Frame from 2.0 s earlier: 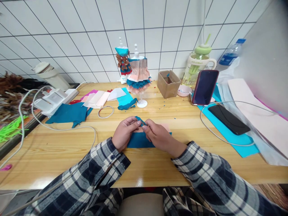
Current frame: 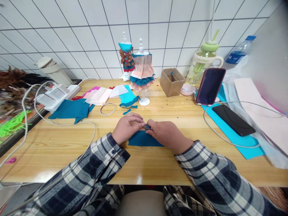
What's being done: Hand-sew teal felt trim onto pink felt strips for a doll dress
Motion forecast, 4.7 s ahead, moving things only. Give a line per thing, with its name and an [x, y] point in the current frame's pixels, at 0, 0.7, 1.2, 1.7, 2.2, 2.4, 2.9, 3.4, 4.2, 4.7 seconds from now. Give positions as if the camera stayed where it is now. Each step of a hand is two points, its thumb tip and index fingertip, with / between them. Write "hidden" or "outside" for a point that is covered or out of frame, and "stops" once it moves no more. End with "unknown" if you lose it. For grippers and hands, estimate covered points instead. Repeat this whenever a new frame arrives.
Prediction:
long teal felt strip: [147, 139] [147, 139] [147, 139] [147, 139] [155, 139] stops
black thread snips: [148, 127] [153, 121] [177, 115] stops
left hand: [147, 124]/[145, 124] [141, 117]/[140, 118] [146, 122]/[145, 123] [146, 121]/[145, 121] [149, 139]/[151, 135] [148, 140]/[152, 134] [150, 137]/[152, 133] [152, 139]/[154, 131] [151, 141]/[155, 132] [150, 144]/[154, 130]
right hand: [146, 132]/[150, 127] [154, 124]/[157, 123] [154, 119]/[151, 114] [152, 125]/[152, 122] [155, 128]/[157, 125] [155, 128]/[156, 126] [156, 128]/[157, 127] [156, 128]/[157, 127] [158, 128]/[159, 129] [161, 129]/[159, 130]

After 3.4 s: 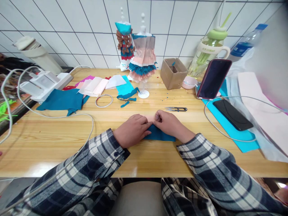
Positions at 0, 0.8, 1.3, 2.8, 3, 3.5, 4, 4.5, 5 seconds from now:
long teal felt strip: [154, 133] [155, 133] [155, 133] [152, 124] [151, 120] [151, 123] [148, 125] stops
pink felt strip: [151, 119] [151, 119] [151, 119] [159, 110] [159, 107] [156, 111] [155, 112] [151, 112] [150, 111]
left hand: [151, 133]/[153, 124] [150, 134]/[154, 126] [149, 137]/[153, 124] [146, 130]/[150, 116] [144, 129]/[148, 111] [143, 132]/[147, 116] [142, 133]/[147, 113] [135, 127]/[137, 124] [140, 131]/[141, 125]
right hand: [155, 122]/[157, 121] [157, 122]/[159, 123] [161, 123]/[158, 124] [156, 135]/[155, 126] [155, 134]/[155, 125] [159, 120]/[156, 118] [155, 125]/[148, 120] [157, 124]/[155, 121] [156, 128]/[154, 126]

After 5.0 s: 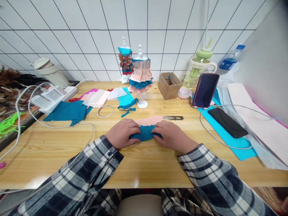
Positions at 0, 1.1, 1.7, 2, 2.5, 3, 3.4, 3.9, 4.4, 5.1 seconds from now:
left hand: [140, 140]/[140, 134] [139, 132]/[140, 132] [137, 131]/[137, 133] [137, 129]/[135, 130] [134, 128]/[132, 129] [134, 130]/[132, 120] [156, 161]/[158, 134] unknown
right hand: [155, 137]/[153, 135] [160, 134]/[153, 132] [160, 131]/[155, 132] [160, 131]/[156, 129] [158, 132]/[161, 133] [159, 132]/[161, 129] [159, 131]/[161, 129] [161, 144]/[158, 133] [167, 139]/[165, 131] [159, 133]/[158, 133]

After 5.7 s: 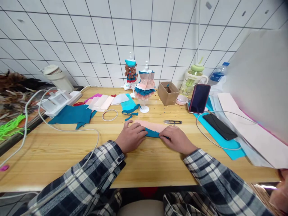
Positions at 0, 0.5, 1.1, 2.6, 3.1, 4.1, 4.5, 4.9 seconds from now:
long teal felt strip: [151, 133] [151, 133] [152, 133] [152, 134] [156, 135] [154, 136] [154, 137] [157, 135]
pink felt strip: [152, 126] [152, 126] [153, 127] [154, 127] [156, 128] stops
left hand: [145, 136]/[147, 134] [144, 135]/[146, 137] [140, 132]/[142, 134] [162, 155]/[164, 135] [159, 157]/[163, 138] [156, 155]/[161, 138] [155, 155]/[160, 139] [150, 139]/[152, 135]
right hand: [162, 136]/[160, 137] [159, 139]/[158, 138] [163, 137]/[162, 137] [165, 135]/[166, 138] [172, 135]/[171, 130] [173, 154]/[166, 138] [166, 145]/[164, 141] [169, 137]/[168, 138]

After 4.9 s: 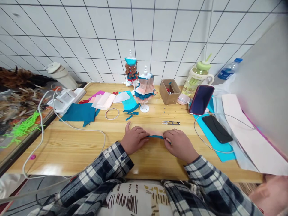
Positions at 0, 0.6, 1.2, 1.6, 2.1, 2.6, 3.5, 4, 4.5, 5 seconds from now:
long teal felt strip: [154, 137] [156, 140] [152, 138] [151, 138] [153, 139] [150, 138] [157, 144] stops
pink felt strip: [155, 131] [157, 146] [153, 132] [151, 131] [153, 133] [154, 133] [159, 137] stops
left hand: [148, 140]/[150, 136] [146, 141]/[147, 142] [139, 136]/[146, 134] [136, 136]/[138, 131] [146, 155]/[149, 139] [146, 154]/[151, 140] [156, 146]/[157, 141] [156, 146]/[156, 146] [155, 147]/[155, 147] [156, 143]/[156, 144]
right hand: [165, 140]/[163, 140] [167, 142]/[164, 142] [165, 144]/[163, 140] [163, 142]/[161, 135] [150, 153]/[147, 137] [163, 160]/[161, 143] [167, 146]/[166, 143] [168, 151]/[166, 147] stops

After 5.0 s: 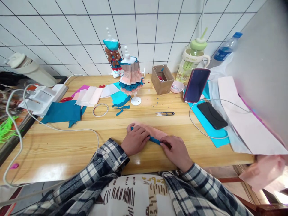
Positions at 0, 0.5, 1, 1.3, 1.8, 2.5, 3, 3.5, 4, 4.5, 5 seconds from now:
long teal felt strip: [152, 139] [145, 132] [146, 133] [148, 136] [148, 135] [150, 132] [142, 133] stops
pink felt strip: [153, 132] [151, 128] [150, 128] [152, 131] [152, 131] [151, 125] [142, 127] stops
thin white tape roll: [101, 110] [101, 110] [101, 110] [101, 110] [101, 110] [101, 110] [101, 110] [99, 112] [129, 125] stops
left hand: [149, 137]/[150, 137] [150, 153]/[157, 139] [149, 154]/[156, 141] [149, 154]/[156, 142] [149, 154]/[156, 146] [142, 142]/[145, 129] [112, 129]/[114, 126] [98, 118]/[100, 118] [130, 134]/[133, 134] [133, 134]/[136, 132] [133, 135]/[137, 129]
right hand: [162, 143]/[159, 141] [162, 143]/[161, 139] [159, 151]/[154, 137] [168, 160]/[160, 148] [165, 161]/[155, 150] [157, 137]/[155, 129] [156, 134]/[152, 128] [159, 132]/[155, 127] [135, 130]/[134, 122] [137, 129]/[136, 124] [137, 131]/[136, 126]

